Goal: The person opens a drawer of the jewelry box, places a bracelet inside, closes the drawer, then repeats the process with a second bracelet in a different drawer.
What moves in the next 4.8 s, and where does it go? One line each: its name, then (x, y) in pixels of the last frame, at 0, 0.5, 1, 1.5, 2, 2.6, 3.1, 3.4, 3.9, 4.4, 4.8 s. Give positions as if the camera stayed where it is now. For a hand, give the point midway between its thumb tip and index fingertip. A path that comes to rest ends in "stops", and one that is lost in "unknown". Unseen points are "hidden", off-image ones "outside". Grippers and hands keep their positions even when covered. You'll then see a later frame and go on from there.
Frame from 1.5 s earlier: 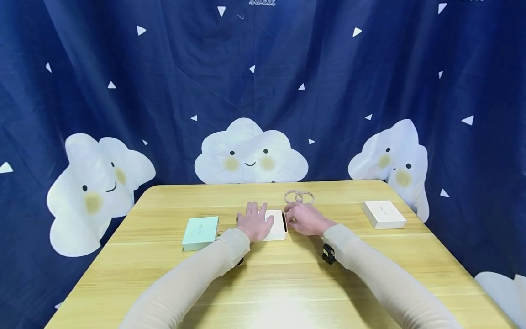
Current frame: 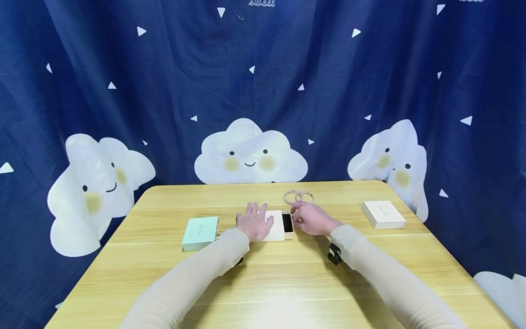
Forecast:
right hand: (293, 226) (298, 227) (302, 226) (306, 226) (306, 226) (306, 225) (304, 207) (298, 201) (292, 202) (287, 202) (287, 202)

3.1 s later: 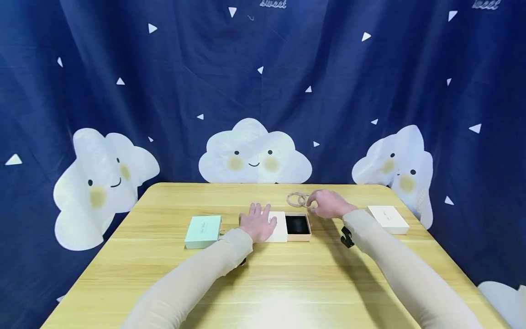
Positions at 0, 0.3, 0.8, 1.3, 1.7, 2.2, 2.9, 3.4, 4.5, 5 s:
pale bangle bracelet: (296, 199) (296, 199) (296, 199) (296, 199) (294, 200) (294, 201) (295, 200) (296, 198) (302, 209) (302, 217)
right hand: (308, 209) (303, 203) (296, 203) (291, 204) (291, 204) (292, 205) (291, 203) (293, 201) (298, 211) (298, 217)

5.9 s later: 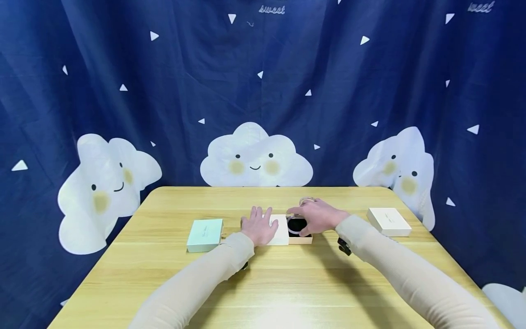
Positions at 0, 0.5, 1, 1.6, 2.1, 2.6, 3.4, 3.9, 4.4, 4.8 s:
right hand: (292, 226) (293, 225) (297, 226) (303, 228) (304, 229) (304, 227) (299, 226) (295, 226) (293, 225) (291, 225)

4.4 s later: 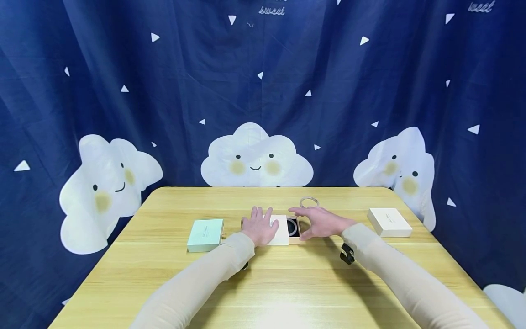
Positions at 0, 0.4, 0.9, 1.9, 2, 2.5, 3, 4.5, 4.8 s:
left hand: (273, 214) (273, 214) (273, 214) (273, 214) (273, 214) (273, 214) (273, 215) (271, 227) (270, 227)
right hand: (292, 225) (291, 225) (288, 225) (284, 226) (283, 226) (283, 226) (282, 228) stops

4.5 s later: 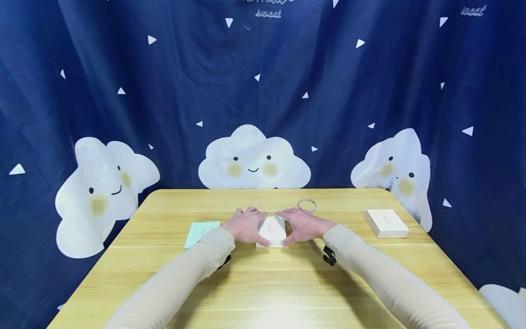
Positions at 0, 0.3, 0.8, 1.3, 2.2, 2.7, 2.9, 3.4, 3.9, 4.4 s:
pale pink jewelry box with drawer: (271, 231) (271, 231) (266, 230) (256, 231) (248, 236) stops
left hand: (268, 229) (268, 229) (263, 228) (253, 230) (245, 234) (244, 234) (245, 234) (244, 234) (249, 222) (250, 221)
right hand: (276, 230) (276, 230) (272, 228) (262, 230) (253, 233) (254, 234) (254, 234) (252, 234) (257, 231) (267, 229)

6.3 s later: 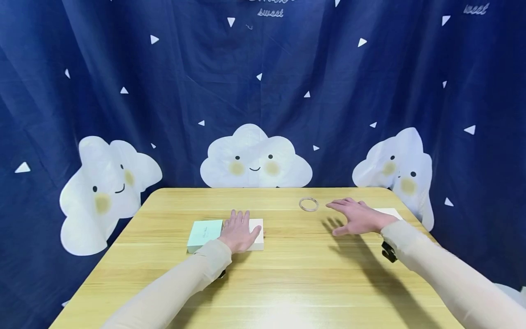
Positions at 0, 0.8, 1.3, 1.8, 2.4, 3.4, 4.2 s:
right hand: (328, 219) (362, 219) (374, 221) (380, 223) (382, 223) (381, 222) (372, 218)

